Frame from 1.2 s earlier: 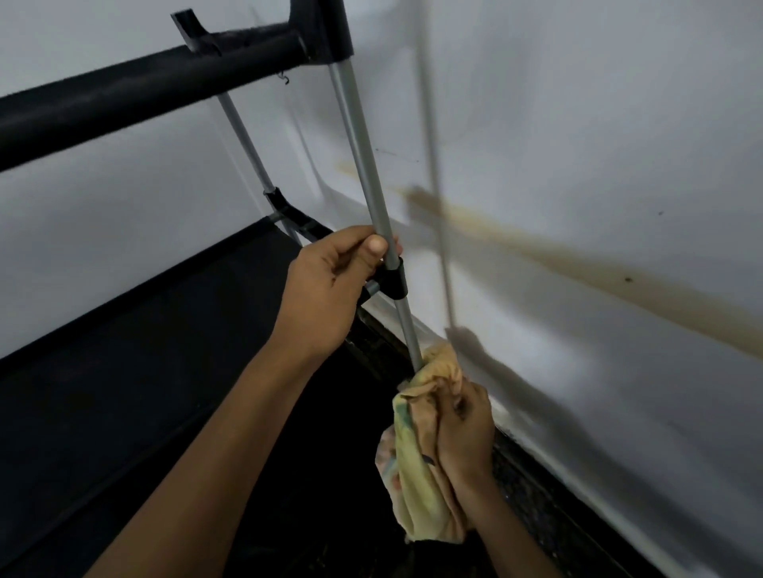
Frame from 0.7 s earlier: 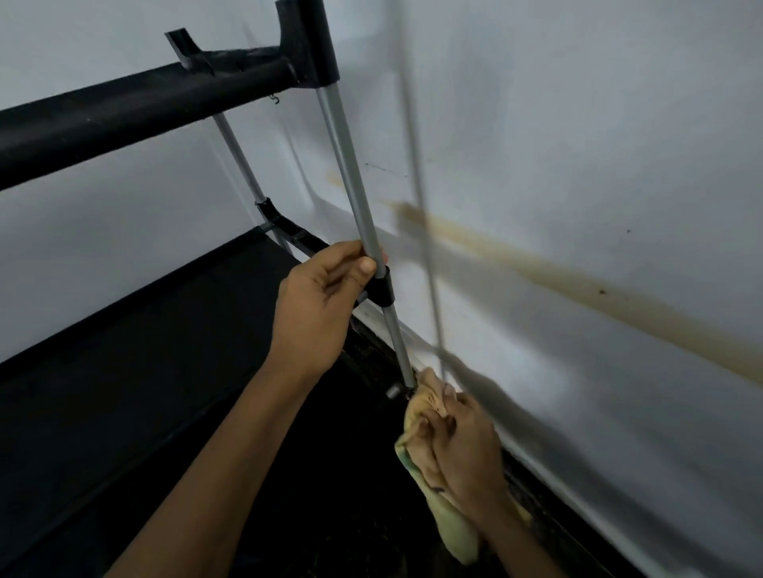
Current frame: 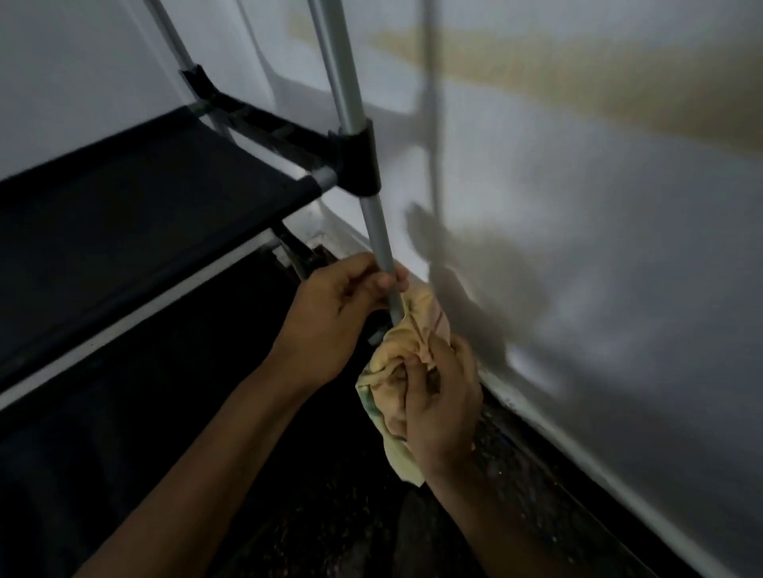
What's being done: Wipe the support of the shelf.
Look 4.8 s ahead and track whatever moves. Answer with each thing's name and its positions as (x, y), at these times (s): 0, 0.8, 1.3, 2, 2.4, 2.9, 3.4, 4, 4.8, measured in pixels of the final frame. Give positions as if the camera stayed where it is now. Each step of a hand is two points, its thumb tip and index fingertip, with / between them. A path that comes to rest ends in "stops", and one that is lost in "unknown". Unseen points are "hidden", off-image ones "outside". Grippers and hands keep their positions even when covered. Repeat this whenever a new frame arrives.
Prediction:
yellow and peach patterned cloth: (396, 375) (421, 468) (392, 390) (418, 468) (460, 514) (425, 477) (452, 515) (435, 498) (429, 487)
left hand: (390, 269)/(410, 275) (392, 270)/(416, 292) (393, 268)/(414, 292) (388, 276)/(412, 299) (391, 281)/(415, 307) stops
right hand: (415, 347)/(423, 326) (439, 399)/(441, 399) (418, 349)/(411, 348) (413, 399)/(417, 392) (439, 427)/(439, 441) (438, 406)/(446, 388) (418, 450)/(410, 425) (419, 397)/(423, 385) (419, 403)/(427, 388)

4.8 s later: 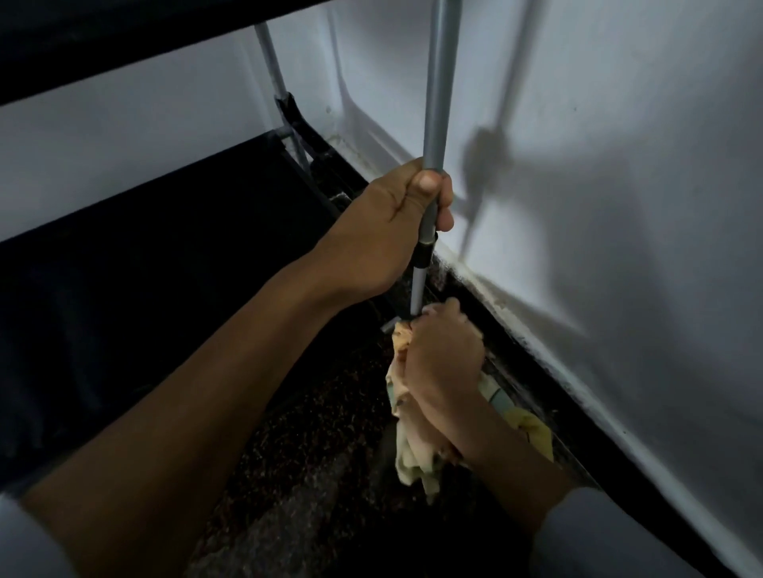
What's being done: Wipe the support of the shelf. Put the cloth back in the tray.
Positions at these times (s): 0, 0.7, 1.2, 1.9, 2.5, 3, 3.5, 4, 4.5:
yellow and peach patterned cloth: (417, 417) (451, 458) hidden hidden hidden hidden hidden hidden outside
left hand: (432, 169)/(453, 204) (396, 243)/(411, 209) unknown
right hand: (420, 334)/(430, 321) (460, 345)/(440, 334) unknown

